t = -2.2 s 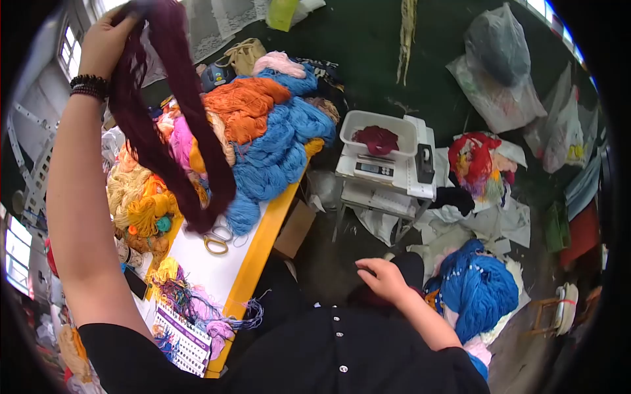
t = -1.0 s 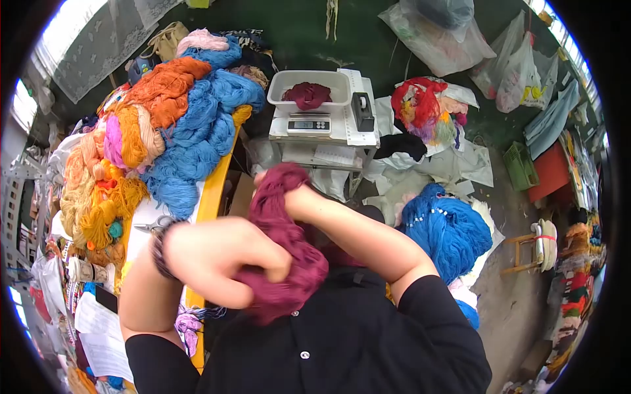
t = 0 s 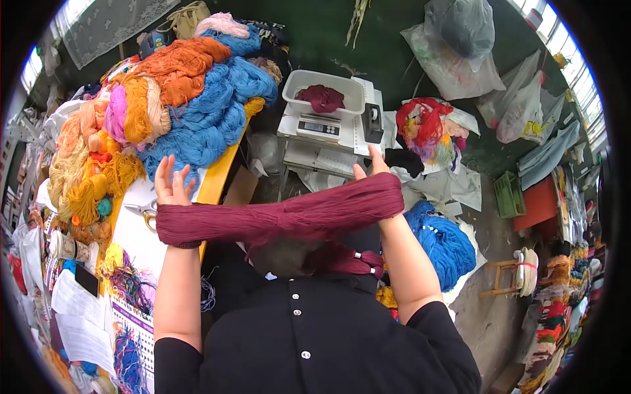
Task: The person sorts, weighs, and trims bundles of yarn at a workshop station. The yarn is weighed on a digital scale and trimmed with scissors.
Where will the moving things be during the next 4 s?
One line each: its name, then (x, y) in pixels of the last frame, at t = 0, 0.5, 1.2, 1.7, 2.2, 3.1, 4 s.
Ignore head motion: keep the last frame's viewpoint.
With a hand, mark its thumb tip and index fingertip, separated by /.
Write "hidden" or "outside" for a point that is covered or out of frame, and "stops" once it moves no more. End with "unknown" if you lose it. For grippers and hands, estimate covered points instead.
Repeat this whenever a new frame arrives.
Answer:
large maroon yarn hank: (281, 217) (297, 192) (287, 203) (288, 195) (289, 197) (240, 223) (273, 215)
left hand: (175, 172)/(165, 159) (241, 156)/(248, 132) (178, 174)/(154, 156) (194, 183)/(182, 158) (209, 194)/(215, 155) (130, 175)/(221, 201) (226, 227)/(274, 201)
right hand: (357, 168)/(373, 146) (319, 184)/(324, 161) (388, 161)/(390, 150) (397, 155)/(391, 147) (399, 159)/(390, 160) (254, 233)/(246, 236) (240, 210)/(223, 169)

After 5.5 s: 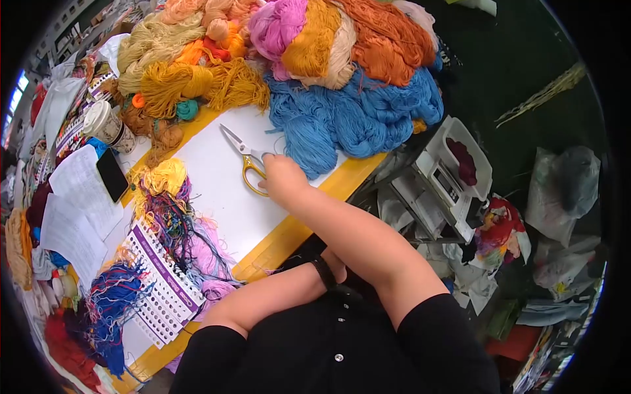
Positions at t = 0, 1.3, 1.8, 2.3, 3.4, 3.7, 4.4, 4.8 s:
large maroon yarn hank: hidden (430, 256) (413, 224) (520, 301) (390, 296) stops
gold-handled scissors: (246, 158) (415, 309) (437, 318) (471, 343) (431, 340) (431, 337) (438, 326) (429, 358)
left hand: (358, 238)/(363, 232) (493, 186)/(496, 187) (488, 132)/(488, 135) (577, 289)/(575, 269) (354, 234)/(370, 231) (352, 234)/(368, 231) stops
right hand: (260, 182)/(271, 169) (385, 321)/(387, 311) (404, 330)/(404, 317) (446, 342)/(453, 339) (422, 342)/(413, 351) (424, 340)/(414, 348) (428, 328)/(418, 336) (424, 369)/(416, 373)

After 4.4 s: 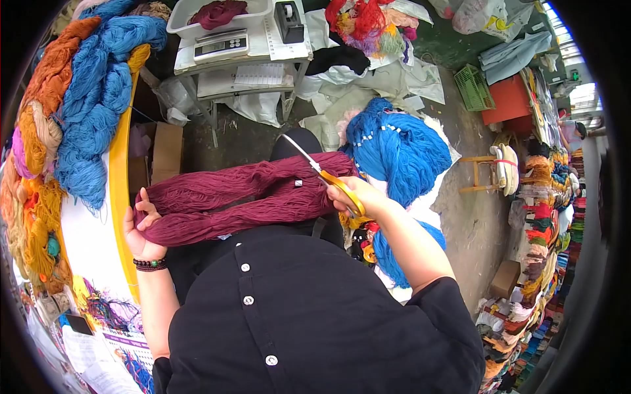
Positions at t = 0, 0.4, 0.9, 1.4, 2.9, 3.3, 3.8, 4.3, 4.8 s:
large maroon yarn hank: (246, 200) (252, 198) (252, 198) (250, 197) (141, 210) (158, 175) (170, 163) (171, 179) (169, 189)
gold-handled scissors: (323, 176) (362, 221) (357, 229) (356, 211) (227, 234) (267, 186) (214, 185) (215, 198) (204, 201)
right hand: (325, 186)/(333, 200) (374, 236)/(378, 242) (368, 241)/(368, 246) (368, 224)/(371, 233) (277, 282)/(268, 247) (269, 227)/(281, 197) (221, 196)/(211, 217) (214, 225)/(230, 227) (202, 224)/(226, 231)

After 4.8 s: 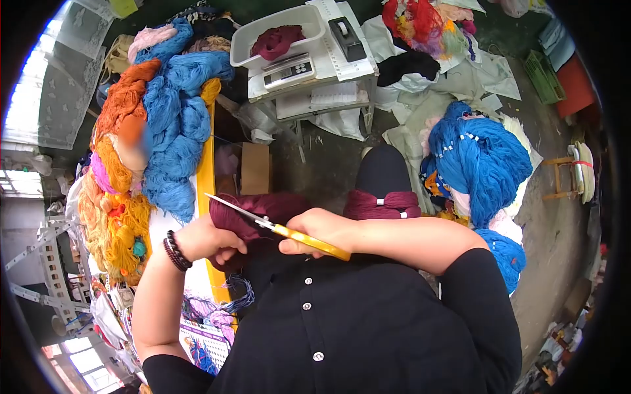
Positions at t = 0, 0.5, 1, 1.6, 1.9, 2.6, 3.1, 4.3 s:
large maroon yarn hank: (248, 215) (260, 215) (220, 225) (217, 230) (207, 234) (184, 268) (133, 211) (387, 208)
gold-handled scissors: (276, 229) (267, 228) (292, 212) (259, 233) (252, 223) (178, 240) stops
left hand: (242, 246)/(240, 248) (250, 255)/(245, 257) (185, 205)/(198, 210) (210, 248)/(219, 245) (209, 253)/(219, 251) (193, 280)/(199, 276) (32, 177)/(36, 177) (275, 177)/(274, 182)
right hand: (275, 246)/(298, 250) (265, 243)/(288, 251) (296, 205)/(308, 242) (259, 252)/(290, 254) (247, 245)/(287, 249) (187, 241)/(189, 229) (221, 201)/(244, 256) (490, 232)/(454, 220)

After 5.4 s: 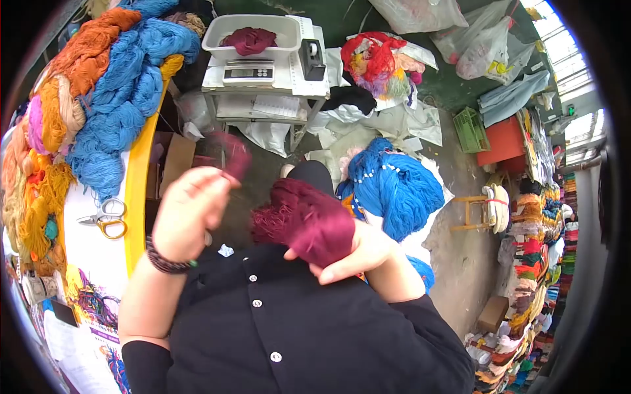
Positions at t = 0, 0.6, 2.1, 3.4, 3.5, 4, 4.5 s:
large maroon yarn hank: (308, 222) (290, 232) (254, 249) (232, 208) (237, 199) (205, 180) (174, 188)
maroon thread scraps: (230, 158) (153, 166) (185, 240) hidden hidden hidden hidden
left hand: (221, 182)/(228, 184) (118, 169)/(125, 171) (190, 239)/(196, 243) (192, 317)/(192, 317) (203, 332)/(202, 332) (188, 248)/(192, 204) (186, 189)/(201, 154)
right hand: (328, 285)/(296, 258) (312, 281)/(274, 257) (290, 266)/(267, 266) (249, 178)/(231, 183) (243, 182)/(227, 187) (194, 187)/(175, 177) (208, 178)/(205, 168)

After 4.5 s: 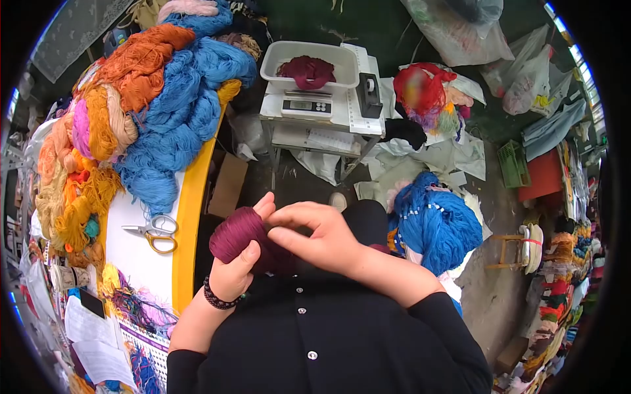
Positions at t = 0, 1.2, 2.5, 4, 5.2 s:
large maroon yarn hank: (245, 239) (245, 249) (178, 222) (228, 204) (244, 209)
thin bunch of maroon yarn strands: hidden (285, 229) (485, 244) (312, 13) (303, 60)
left hand: (259, 245)/(271, 207) (246, 242)/(258, 243) (109, 201)/(111, 193) (234, 209)/(241, 208) (267, 213)/(266, 193)
right hand: (278, 233)/(274, 222) (292, 214)/(287, 222) (548, 215)/(548, 213) outside (264, 205)/(262, 210)

